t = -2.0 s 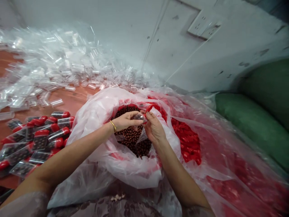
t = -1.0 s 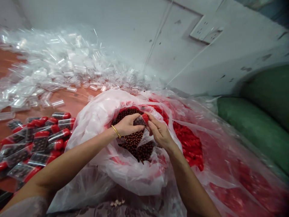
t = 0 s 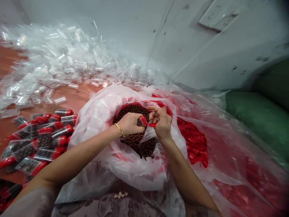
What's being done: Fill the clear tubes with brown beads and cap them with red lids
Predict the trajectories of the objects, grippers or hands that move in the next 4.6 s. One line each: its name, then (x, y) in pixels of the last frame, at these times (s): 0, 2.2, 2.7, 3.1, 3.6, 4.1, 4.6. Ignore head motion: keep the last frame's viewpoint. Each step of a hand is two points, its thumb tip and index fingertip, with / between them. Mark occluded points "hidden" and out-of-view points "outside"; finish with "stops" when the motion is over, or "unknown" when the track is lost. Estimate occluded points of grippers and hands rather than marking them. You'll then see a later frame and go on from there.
red lid: (153, 125) (162, 136) (166, 129) (161, 124) (160, 120) (159, 121) (157, 122)
right hand: (164, 106)/(147, 108) (162, 123)/(157, 123) (167, 122)/(161, 121) (158, 123)/(158, 118) (157, 121)/(156, 117) (155, 120)/(152, 120) (151, 123)/(151, 122)

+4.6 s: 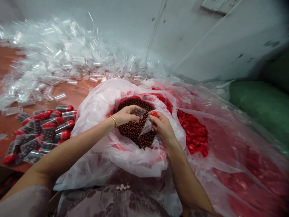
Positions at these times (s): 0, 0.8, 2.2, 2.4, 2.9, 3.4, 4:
clear plastic tube with brown beads: (139, 112) (139, 115) (138, 114) (138, 113) (136, 115) (142, 122) (140, 119)
red lid: (154, 114) (151, 107) (151, 106) (143, 109) (141, 112) (148, 122) (145, 117)
left hand: (141, 120)/(143, 111) (144, 122)/(143, 116) (143, 120)/(142, 116) (142, 119)/(140, 116) (143, 120)/(139, 118) (151, 130)/(145, 126) (147, 125)/(143, 124)
right hand: (149, 115)/(149, 114) (150, 108)/(146, 108) (147, 109)/(147, 104) (144, 112)/(141, 102) (143, 120)/(137, 104) (157, 103)/(145, 103) (153, 95)/(136, 97)

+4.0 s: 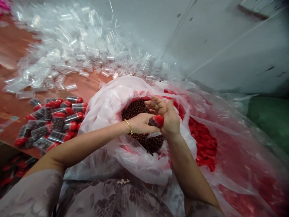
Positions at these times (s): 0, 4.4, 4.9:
right hand: (173, 99)/(151, 98) (163, 72)/(168, 73) (149, 66)/(144, 73)

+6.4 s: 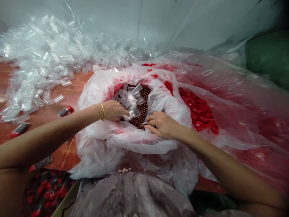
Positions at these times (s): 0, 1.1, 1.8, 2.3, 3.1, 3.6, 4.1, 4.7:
clear plastic tube with brown beads: hidden hidden (141, 115) (141, 114) (141, 113) (133, 109) (128, 111) (129, 114)
red lid: hidden hidden hidden hidden (218, 90) (174, 96) (137, 105) (141, 107)
left hand: (120, 118)/(128, 117) (131, 106)/(129, 106) (142, 118)/(142, 114) unknown
right hand: (144, 127)/(145, 129) (144, 120)/(142, 116) (144, 120)/(140, 118) (201, 99)/(192, 93) (201, 97)/(196, 101) (169, 103)/(165, 101) (140, 102)/(139, 99) (143, 113)/(141, 108)

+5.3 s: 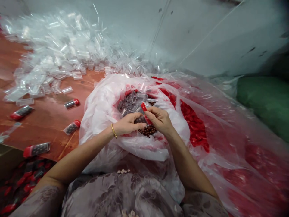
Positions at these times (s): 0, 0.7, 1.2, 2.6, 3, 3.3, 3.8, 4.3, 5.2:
clear plastic tube with brown beads: (140, 119) (138, 119) (140, 120) hidden (46, 126) stops
red lid: (144, 107) (140, 109) hidden hidden (50, 119) stops
clear plastic tube with brown beads: hidden hidden hidden hidden hidden hidden hidden (148, 111) (142, 118)
red lid: hidden hidden hidden hidden (209, 117) (191, 112) (177, 111) (175, 111) (150, 108)
left hand: (149, 126)/(145, 124) (145, 121)/(147, 118) (148, 123)/(147, 122) unknown
right hand: (145, 112)/(146, 118) (145, 114)/(134, 107) (139, 128)/(134, 106) (188, 133)/(188, 131) (199, 123)/(202, 120) (182, 121)/(183, 116) (173, 119)/(171, 114) (171, 119)/(169, 114) (155, 106)/(156, 108)

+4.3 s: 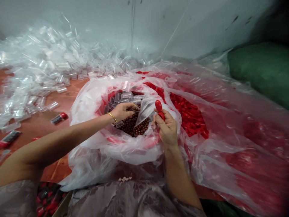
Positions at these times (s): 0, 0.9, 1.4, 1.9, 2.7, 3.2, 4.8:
clear plastic tube with brown beads: (134, 110) (124, 121) (123, 118) (124, 116) (123, 117) (122, 119) (105, 132)
red lid: (158, 105) (130, 109) (135, 110) (133, 110) (134, 109) (125, 111) (107, 127)
left hand: (135, 113)/(139, 109) (131, 128)/(131, 121) (127, 121)/(128, 117) (127, 117)/(125, 119) (128, 121)/(127, 115) (126, 121)/(127, 116) (110, 130)/(107, 130)
right hand: (156, 115)/(154, 110) (134, 106)/(137, 107) (134, 115)/(131, 108) (135, 116)/(130, 107) (134, 113)/(129, 106) (131, 117)/(123, 106) (147, 104)/(137, 96)

